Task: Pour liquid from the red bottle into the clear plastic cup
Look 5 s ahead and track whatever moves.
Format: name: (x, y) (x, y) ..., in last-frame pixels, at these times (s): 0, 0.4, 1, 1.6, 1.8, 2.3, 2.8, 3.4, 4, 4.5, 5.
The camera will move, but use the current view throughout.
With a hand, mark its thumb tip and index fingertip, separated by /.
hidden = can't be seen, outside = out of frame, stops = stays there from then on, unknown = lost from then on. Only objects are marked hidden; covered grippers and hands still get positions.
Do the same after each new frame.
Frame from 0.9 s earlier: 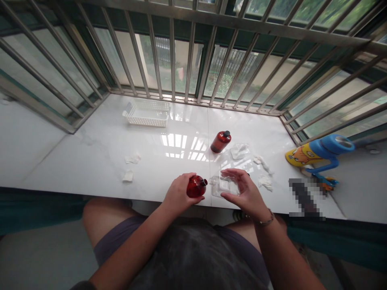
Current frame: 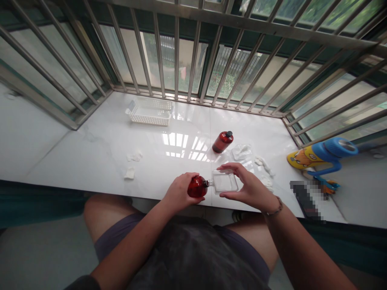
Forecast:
right hand: (222, 195)/(222, 167) (222, 195)/(221, 168) (221, 195)/(217, 167) (220, 194)/(216, 167) (221, 194)/(216, 167) (223, 192)/(217, 166) (223, 192)/(216, 166) (223, 192)/(215, 166) (222, 192)/(211, 167) (221, 193)/(210, 169) (219, 195)/(223, 169)

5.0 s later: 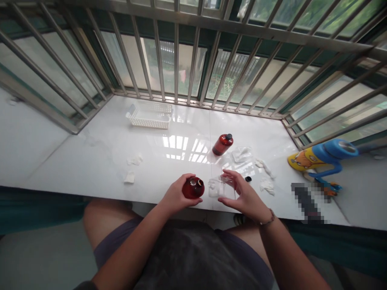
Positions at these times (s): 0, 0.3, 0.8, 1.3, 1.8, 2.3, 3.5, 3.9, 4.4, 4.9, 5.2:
red bottle: (193, 188) (204, 177) (220, 160) stops
clear square plastic bottle: (220, 188) (238, 193) (249, 192) (248, 178) (252, 169) (252, 170) (252, 170) (252, 170) (236, 183) (221, 190) (219, 192)
white bottle top: (267, 169) (267, 169) (267, 169) (267, 169) (267, 169) (268, 167) (260, 157) (257, 164) (241, 180) (224, 188) (224, 189)
left hand: (201, 201)/(195, 177) (210, 190)/(204, 168) (226, 169)/(219, 152) (224, 172)/(214, 149) (183, 193)/(180, 194) (184, 200)/(180, 201) (191, 207)/(190, 210) (191, 207)/(189, 210) (210, 211)/(212, 210) (206, 210)/(220, 196) (205, 211)/(220, 196)
right hand: (220, 199)/(223, 172) (234, 199)/(237, 182) (248, 199)/(255, 186) (248, 185)/(253, 172) (255, 177)/(260, 165) (270, 169)/(272, 168) (265, 166)/(259, 161) (257, 176)/(273, 155) (237, 192)/(247, 168) (223, 200)/(227, 178) (226, 196)/(228, 183)

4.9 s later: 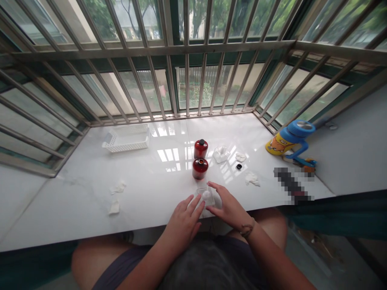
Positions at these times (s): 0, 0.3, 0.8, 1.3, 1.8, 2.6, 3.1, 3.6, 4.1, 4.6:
clear square plastic bottle: (206, 197) (205, 200) (205, 201) (205, 202) (204, 201) (203, 199) (204, 196) (229, 174) (229, 167) (229, 167)
small black bottle cap: (239, 167) (239, 167) (239, 167) (239, 167) (239, 167) (239, 167) (239, 167) (239, 166) (240, 166) (247, 164)
white bottle top: (206, 195) (206, 196) (207, 197) (207, 196) (207, 196) (206, 197) (206, 196) (232, 166) (232, 161) (232, 161)
left hand: (195, 221)/(205, 204) (195, 223)/(205, 204) (196, 224)/(205, 205) (196, 223)/(205, 205) (197, 223)/(205, 205) (197, 222)/(205, 205) (197, 223)/(205, 206) (188, 221)/(194, 215) (190, 207)/(195, 202) (210, 177)/(195, 153)
right hand: (209, 207)/(208, 184) (210, 202)/(209, 188) (208, 205)/(213, 186) (215, 207)/(217, 189) (215, 207)/(218, 191) (207, 202)/(213, 189) (205, 199)/(213, 202) (229, 168)/(237, 167) (242, 167)/(245, 165) (244, 165)/(252, 161)

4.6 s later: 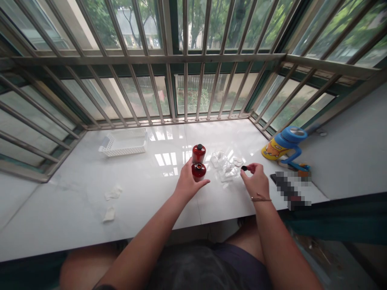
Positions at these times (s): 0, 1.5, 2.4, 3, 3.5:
red bottle: (198, 172) (203, 192) (202, 173) stops
red bottle: (199, 154) (199, 154) (199, 154) (198, 152) (174, 153)
small black bottle cap: (244, 168) (203, 188) (204, 170) (202, 163) (202, 163)
left hand: (208, 181)/(193, 158) (208, 198)/(203, 180) (210, 179)/(200, 163) (202, 157)/(197, 145) (181, 156)/(173, 145)
right hand: (241, 170)/(249, 166) (210, 193)/(215, 184) (222, 179)/(219, 178) (222, 156)/(224, 152) (219, 151)/(218, 149)

